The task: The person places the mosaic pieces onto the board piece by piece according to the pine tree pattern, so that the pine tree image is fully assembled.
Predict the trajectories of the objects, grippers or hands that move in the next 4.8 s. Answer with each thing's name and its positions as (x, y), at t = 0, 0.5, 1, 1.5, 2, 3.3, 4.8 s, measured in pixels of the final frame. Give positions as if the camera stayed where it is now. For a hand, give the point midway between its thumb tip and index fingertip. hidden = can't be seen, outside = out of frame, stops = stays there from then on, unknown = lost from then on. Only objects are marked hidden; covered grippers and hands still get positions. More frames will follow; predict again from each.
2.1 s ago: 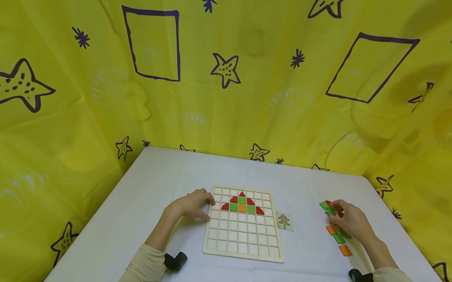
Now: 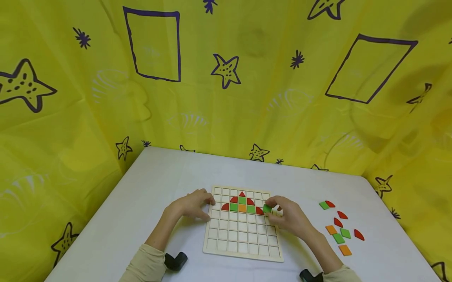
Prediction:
green square tile: (267, 208) (250, 214) (244, 216) stops
right hand: (271, 211) (252, 216) (246, 218) (244, 218) (254, 218) (308, 217) (339, 223)

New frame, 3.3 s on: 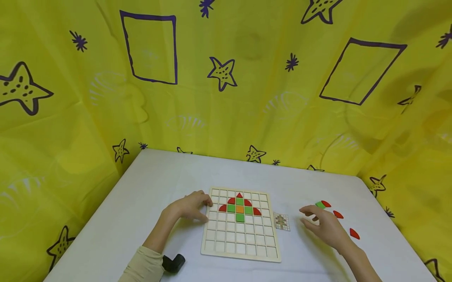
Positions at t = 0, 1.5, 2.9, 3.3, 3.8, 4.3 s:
red quarter-circle tile: hidden (334, 221) (324, 217) (313, 215) (299, 214) (282, 214)
right hand: (304, 217) (335, 222) (325, 219) (315, 216) (301, 216) (283, 216)

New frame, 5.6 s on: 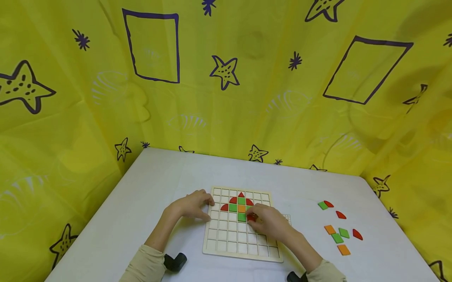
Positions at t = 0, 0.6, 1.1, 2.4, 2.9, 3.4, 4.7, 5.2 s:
red quarter-circle tile: (341, 215) (341, 215) (341, 215) (341, 215) (341, 215) (341, 214) (316, 211) (299, 215)
right hand: (251, 220) (251, 220) (266, 219) (321, 219) (336, 217) (342, 216) (316, 215) (300, 218)

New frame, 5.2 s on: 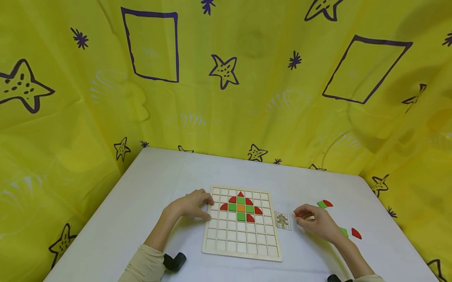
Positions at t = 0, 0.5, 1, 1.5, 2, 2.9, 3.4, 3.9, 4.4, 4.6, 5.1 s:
red quarter-circle tile: (298, 214) (295, 219) (296, 221) (296, 221) (299, 222) (293, 222) (283, 217) (268, 213) (248, 209) (240, 215) (233, 218)
right hand: (299, 218) (301, 221) (302, 225) (298, 220) (300, 221) (298, 226) (288, 220) (273, 216) (253, 217) (245, 218) (237, 220)

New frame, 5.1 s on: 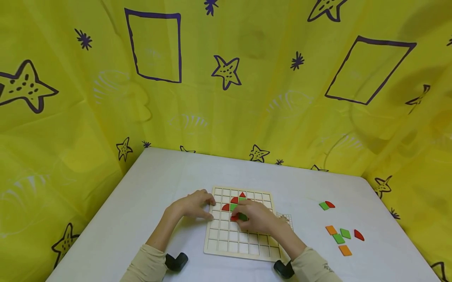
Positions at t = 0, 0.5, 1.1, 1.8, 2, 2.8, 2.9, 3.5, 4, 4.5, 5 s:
right hand: (238, 221) (239, 221) (251, 222) (276, 223) (281, 223) (305, 227) (308, 227) (323, 229) (333, 234) stops

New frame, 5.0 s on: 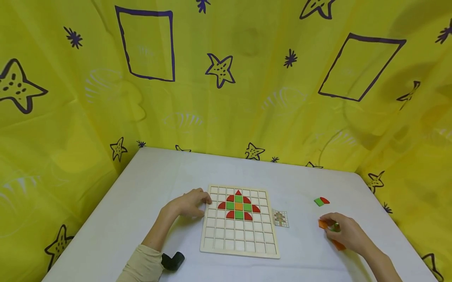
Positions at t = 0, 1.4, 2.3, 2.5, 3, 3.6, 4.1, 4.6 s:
orange square tile: (323, 224) (288, 217) (253, 221) (247, 224) (240, 224) stops
right hand: (327, 228) (292, 220) (258, 224) (250, 227) (244, 228) (245, 228) (257, 227) (272, 225)

